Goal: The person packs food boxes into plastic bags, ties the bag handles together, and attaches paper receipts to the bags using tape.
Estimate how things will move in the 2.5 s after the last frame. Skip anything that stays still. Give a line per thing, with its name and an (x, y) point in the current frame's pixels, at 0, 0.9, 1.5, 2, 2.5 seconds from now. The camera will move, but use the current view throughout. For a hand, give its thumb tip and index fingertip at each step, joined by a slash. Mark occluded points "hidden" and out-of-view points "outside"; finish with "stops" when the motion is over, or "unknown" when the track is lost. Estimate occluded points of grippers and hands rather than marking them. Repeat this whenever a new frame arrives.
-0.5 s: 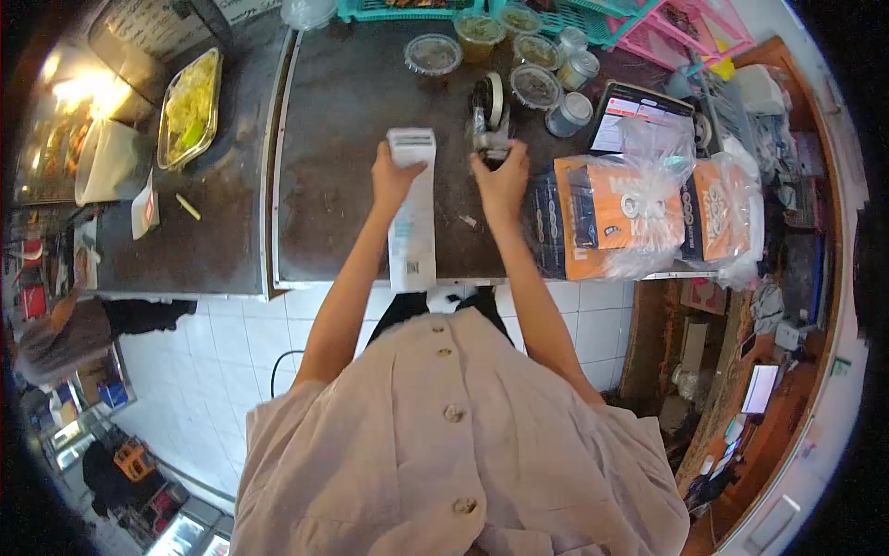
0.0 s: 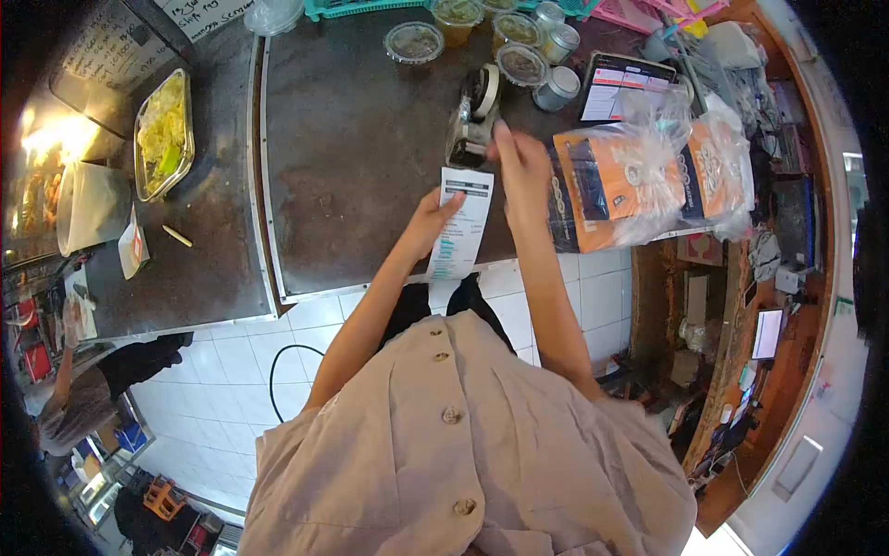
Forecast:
long white paper receipt: (458, 234) (460, 248) (615, 251) (612, 218) (612, 218)
left hand: (459, 193)/(469, 195) (464, 261)/(461, 265) (610, 299)/(603, 301) (507, 264)/(502, 269) (457, 156)/(460, 171)
right hand: (491, 139)/(481, 156) (470, 182)/(468, 193) (622, 137)/(630, 137) (548, 121)/(556, 125) (430, 258)/(426, 284)

